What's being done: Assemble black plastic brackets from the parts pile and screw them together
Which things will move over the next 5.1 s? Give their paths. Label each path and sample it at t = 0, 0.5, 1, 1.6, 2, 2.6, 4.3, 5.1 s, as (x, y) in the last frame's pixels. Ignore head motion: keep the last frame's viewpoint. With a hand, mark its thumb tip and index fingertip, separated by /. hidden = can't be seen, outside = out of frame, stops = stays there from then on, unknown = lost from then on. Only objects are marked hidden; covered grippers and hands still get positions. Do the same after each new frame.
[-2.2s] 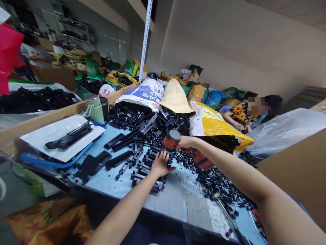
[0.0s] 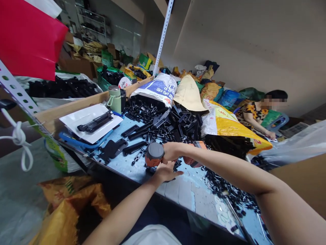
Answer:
orange cordless drill: (174, 154) (195, 149) (208, 147) (205, 152) (207, 158) (202, 163) (278, 210) (276, 204)
left hand: (183, 173)/(177, 158) (174, 188)/(173, 159) (175, 184)/(171, 159) (172, 186)/(171, 159) (173, 186)/(171, 158) (173, 186)/(171, 158) (163, 172)/(162, 161) (147, 184)/(147, 188)
right hand: (166, 163)/(164, 160) (184, 153)/(180, 151) (197, 148)/(197, 149) (195, 156)/(191, 155) (195, 162)/(192, 162) (190, 170)/(188, 168) (263, 188)/(273, 195) (168, 161)/(165, 153)

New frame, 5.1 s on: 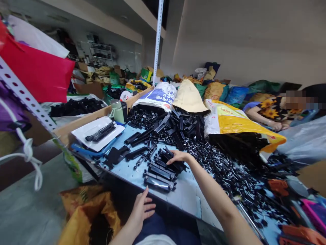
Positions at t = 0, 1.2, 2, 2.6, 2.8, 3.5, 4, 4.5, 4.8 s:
batch of assembled black brackets: (164, 170) outside hidden hidden hidden hidden hidden hidden hidden
black plastic bracket body: hidden (184, 172) (187, 164) (185, 174) (188, 174) (183, 181) (177, 179) (175, 177) (175, 177)
short black bracket arm: hidden hidden (140, 154) (172, 167) (174, 169) (171, 184) (169, 196) (171, 192) (171, 192)
long black bracket arm: hidden hidden hidden hidden hidden hidden (223, 152) (200, 193) (197, 191)
left hand: (147, 188)/(149, 193) (82, 233)/(91, 232) (142, 160)/(141, 158) (176, 166)/(176, 160) (178, 167)/(180, 161) (177, 177)/(187, 176) (179, 182)/(184, 176) (185, 182)/(188, 179) (185, 182)/(189, 178)
right hand: (168, 164)/(166, 157) (99, 242)/(102, 223) (187, 166)/(187, 161) (186, 170)/(181, 163) (185, 176)/(182, 165) (213, 140)/(214, 138) (219, 152)/(215, 151) (203, 202)/(198, 196) (198, 199)/(200, 196)

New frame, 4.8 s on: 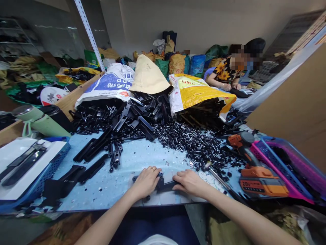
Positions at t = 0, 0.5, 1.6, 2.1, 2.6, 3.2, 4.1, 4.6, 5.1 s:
black plastic bracket body: (147, 177) (146, 177) (157, 176) (157, 176) (155, 175) (158, 178) (155, 170) (141, 149) (141, 149)
short black bracket arm: (146, 196) hidden (150, 188) (150, 188) (152, 191) hidden hidden hidden hidden
long black bracket arm: (169, 186) (168, 183) (178, 183) (178, 183) (178, 183) (172, 184) hidden hidden hidden
black plastic bracket body: hidden hidden hidden hidden hidden hidden hidden (145, 125) (153, 164)
left hand: (158, 177)/(163, 171) (166, 192)/(161, 172) (153, 152)/(155, 153) (143, 173)/(145, 177) (148, 180)/(151, 173) (169, 187)/(166, 176) (156, 179)/(154, 161) unknown
right hand: (174, 189)/(177, 183) (171, 188)/(177, 182) (182, 139)/(178, 139) (174, 163)/(173, 162) (171, 174)/(167, 174) (175, 184)/(168, 174) (145, 145)/(145, 144) (144, 125)/(146, 122) (156, 168)/(153, 163)

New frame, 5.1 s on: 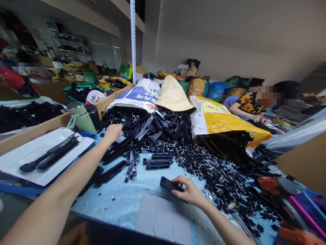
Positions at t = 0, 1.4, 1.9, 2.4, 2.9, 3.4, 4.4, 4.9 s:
black plastic bracket body: (172, 186) (182, 194) (176, 202) (167, 200) (166, 201) (165, 205) (170, 205) (170, 205)
short black bracket arm: (119, 132) (171, 193) (166, 210) (160, 227) (163, 228) (162, 226) (162, 221) (162, 221)
long black bracket arm: hidden hidden hidden (219, 145) (191, 226) (189, 219) (194, 220) (194, 220)
left hand: (131, 126)/(129, 122) (175, 195)/(177, 182) (170, 199)/(173, 182) (166, 202)/(176, 194) (178, 205)/(183, 198) (184, 223)/(182, 207) (151, 191)/(155, 190) (155, 199)/(159, 200)
right hand: (175, 192)/(172, 184) (184, 200)/(179, 183) (211, 159)/(210, 155) (219, 151)/(218, 148) (199, 235)/(196, 224) (195, 225)/(196, 217) (195, 196)/(190, 192) (188, 206)/(184, 206)

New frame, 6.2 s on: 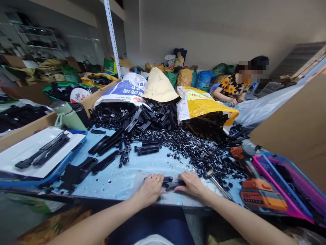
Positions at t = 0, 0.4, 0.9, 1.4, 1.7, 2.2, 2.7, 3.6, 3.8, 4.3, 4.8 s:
black plastic bracket body: (160, 180) (167, 209) (150, 167) (145, 152) stops
black plastic bracket body: hidden hidden hidden (165, 147) (161, 160) (161, 160) (161, 175) (154, 176) (152, 177) (156, 174) (157, 174)
short black bracket arm: hidden hidden hidden (121, 148) (138, 156) (149, 159) (151, 172) hidden hidden hidden (152, 184)
long black bracket arm: hidden hidden hidden hidden hidden hidden hidden (174, 187) (171, 187) (174, 179) (174, 179)
left hand: (166, 189)/(165, 177) (153, 199)/(165, 205) (149, 169)/(155, 164) (129, 155)/(125, 156) (140, 156)/(141, 150) (152, 160)/(154, 151) (153, 168)/(149, 160) (167, 184)/(168, 172) (170, 194)/(167, 176) (172, 179)/(170, 166) (150, 159)/(153, 159)
right hand: (175, 189)/(177, 179) (177, 197)/(162, 194) (151, 142)/(149, 139) (162, 143)/(161, 145) (159, 154)/(156, 149) (160, 165)/(157, 152) (172, 145)/(171, 140) (178, 191)/(180, 187) (176, 188)/(179, 185) (176, 176)/(177, 172) (174, 163)/(173, 159)

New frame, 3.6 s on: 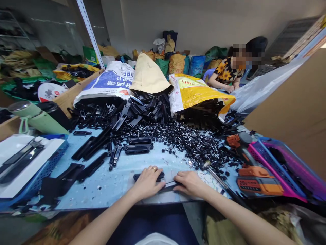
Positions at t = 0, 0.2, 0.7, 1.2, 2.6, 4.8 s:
black plastic bracket body: (149, 176) (147, 178) (150, 174) (152, 175) (153, 175) (135, 160)
long black bracket arm: (171, 185) (167, 185) (171, 176) (171, 177) (168, 180) hidden
left hand: (163, 184)/(163, 171) (166, 194)/(162, 176) (168, 178)/(166, 164) (143, 160)/(146, 159) (149, 182)/(150, 173) (123, 145)/(124, 148)
right hand: (175, 190)/(178, 185) (173, 187)/(176, 183) (172, 174)/(173, 169) (170, 160)/(168, 155) (167, 179)/(163, 171) (164, 170)/(164, 157)

